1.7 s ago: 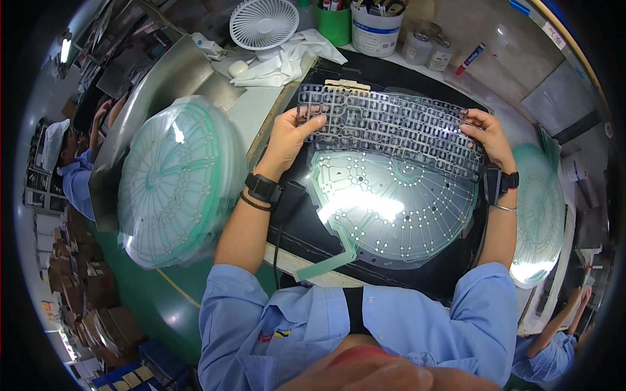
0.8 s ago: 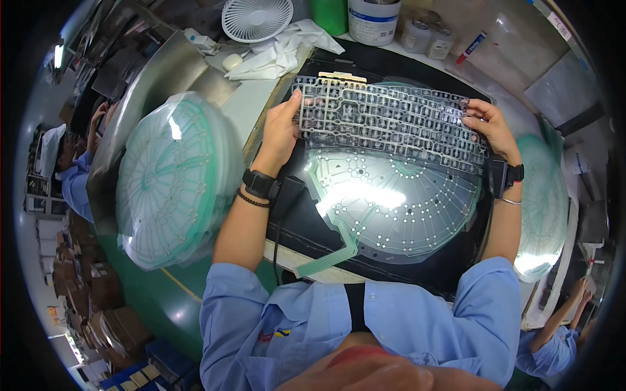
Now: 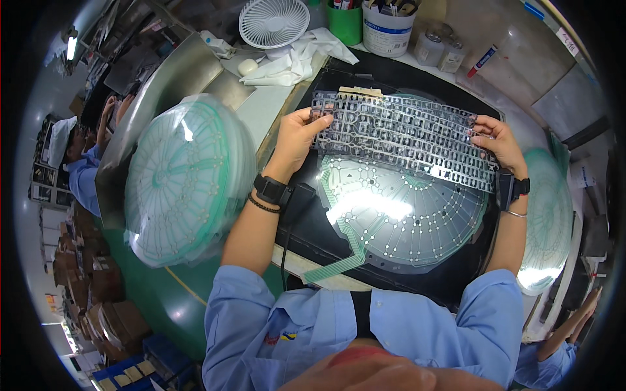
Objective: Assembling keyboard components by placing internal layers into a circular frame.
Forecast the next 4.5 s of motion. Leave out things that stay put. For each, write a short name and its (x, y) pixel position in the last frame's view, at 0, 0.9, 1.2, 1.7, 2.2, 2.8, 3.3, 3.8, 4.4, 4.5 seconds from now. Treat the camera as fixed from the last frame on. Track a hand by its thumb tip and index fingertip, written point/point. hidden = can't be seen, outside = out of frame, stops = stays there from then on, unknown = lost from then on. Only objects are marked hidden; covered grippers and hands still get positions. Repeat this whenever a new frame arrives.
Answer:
left hand: (330, 118)/(333, 112) (337, 140)/(343, 125) (337, 140)/(344, 125) (335, 124)/(340, 119) (327, 114)/(335, 114) (328, 114)/(335, 114) (327, 116)/(328, 102) (327, 116)/(329, 106) unknown
right hand: (475, 140)/(469, 120) (475, 143)/(469, 120) (475, 143)/(469, 121) (474, 143)/(467, 121) (471, 144)/(464, 124) (471, 144)/(464, 123) (471, 145)/(464, 125) (470, 146)/(463, 126) (467, 140)/(459, 127) (464, 136)/(458, 128)

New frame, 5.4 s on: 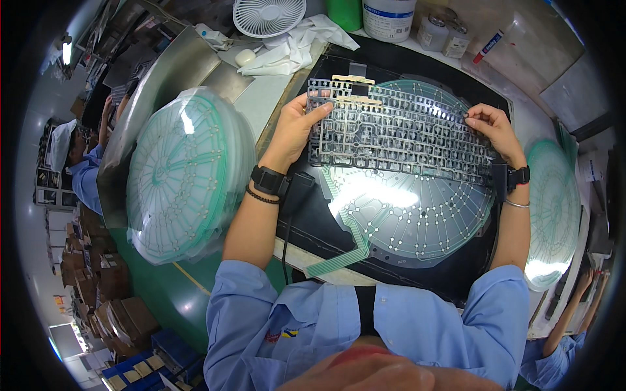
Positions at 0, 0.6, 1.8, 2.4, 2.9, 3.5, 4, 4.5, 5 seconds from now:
metal keyboard grid plate: (400, 133) (400, 132) (399, 133) (400, 133) (401, 133) (402, 131) (394, 87) (305, 57) (295, 52)
left hand: (330, 105)/(333, 97) (330, 105)/(333, 96) (328, 105)/(331, 96) (328, 104)/(330, 94) (332, 104)/(324, 82) (330, 106)/(331, 98) (319, 92)/(320, 82) (272, 94)/(243, 84) (323, 102)/(302, 82)
right hand: (470, 122)/(467, 118) (471, 122)/(468, 119) (469, 133)/(463, 115) (471, 134)/(465, 102) (473, 130)/(467, 110) (473, 128)/(468, 111) (516, 119)/(479, 89) (424, 96)/(420, 76) (473, 176)/(468, 160)

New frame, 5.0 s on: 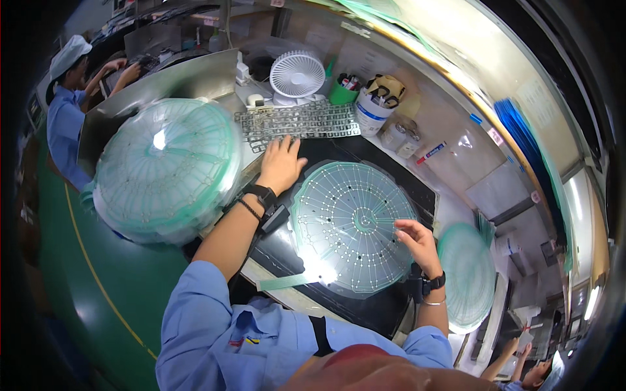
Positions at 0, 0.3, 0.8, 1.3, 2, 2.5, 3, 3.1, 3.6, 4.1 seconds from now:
round green circuit membrane with ribbon tail: (360, 222) (360, 222) (375, 229) (368, 224) (354, 227) (355, 226) (355, 227) (355, 227) (371, 215) (375, 211)
left hand: (299, 159)/(289, 139) (285, 150)/(279, 134) (320, 180)/(309, 144) (313, 200)/(322, 153) (305, 213)/(313, 179) (305, 213)/(314, 180) (305, 214)/(314, 182) (308, 216)/(315, 182) (312, 184)/(302, 160) (313, 159)/(322, 155)
right hand: (400, 235)/(397, 224) (412, 260)/(415, 247) (422, 251)/(428, 238) (430, 253)/(430, 242) (437, 253)/(436, 241) (444, 249)/(432, 242) (439, 257)/(435, 243) (443, 258)/(438, 245) (419, 255)/(420, 242) (420, 254)/(423, 240)

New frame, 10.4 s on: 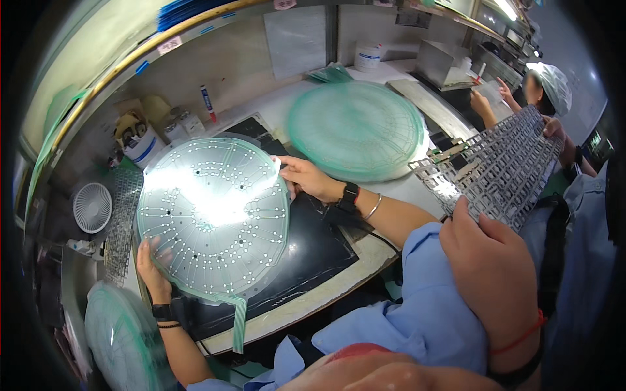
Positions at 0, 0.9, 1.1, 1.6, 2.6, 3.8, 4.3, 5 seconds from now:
round green circuit membrane with ribbon tail: (211, 215) (217, 197) (206, 207) (207, 204) (205, 200) (210, 199) (204, 194) (205, 196)
left hand: (144, 243)/(148, 237) (149, 238)/(147, 227) (147, 241)/(143, 231) (149, 240)/(145, 229) (151, 242)/(147, 229) (141, 242)/(156, 225) (153, 240)/(146, 225) (150, 240)/(141, 225)
right hand: (281, 173)/(269, 161) (290, 162)/(280, 150) (286, 162)/(275, 150) (289, 159)/(278, 147) (288, 167)/(280, 151) (293, 158)/(288, 141) (290, 162)/(284, 145) (287, 162)/(282, 153)

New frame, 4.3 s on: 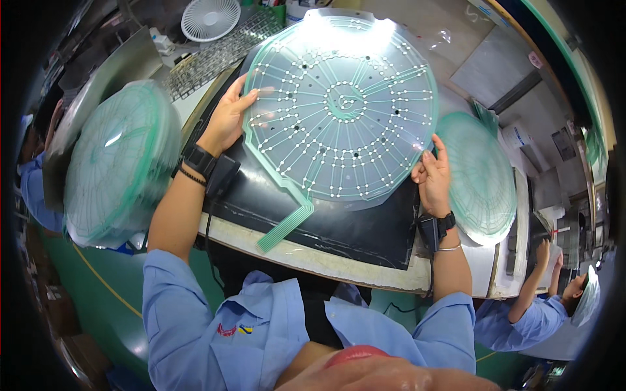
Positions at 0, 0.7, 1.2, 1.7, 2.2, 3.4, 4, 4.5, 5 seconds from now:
left hand: (256, 91)/(258, 74) (252, 88)/(253, 69) (254, 92)/(256, 75) (250, 88)/(251, 71) (248, 90)/(248, 71) (251, 90)/(251, 70) (254, 94)/(255, 69) (256, 93)/(258, 69) (254, 91)/(273, 89)
right hand: (428, 152)/(431, 135) (426, 150)/(424, 138) (428, 149)/(427, 137) (429, 151)/(428, 135) (433, 153)/(418, 137) (422, 155)/(426, 135) (425, 156)/(430, 137) (426, 151)/(427, 137) (429, 152)/(433, 141)

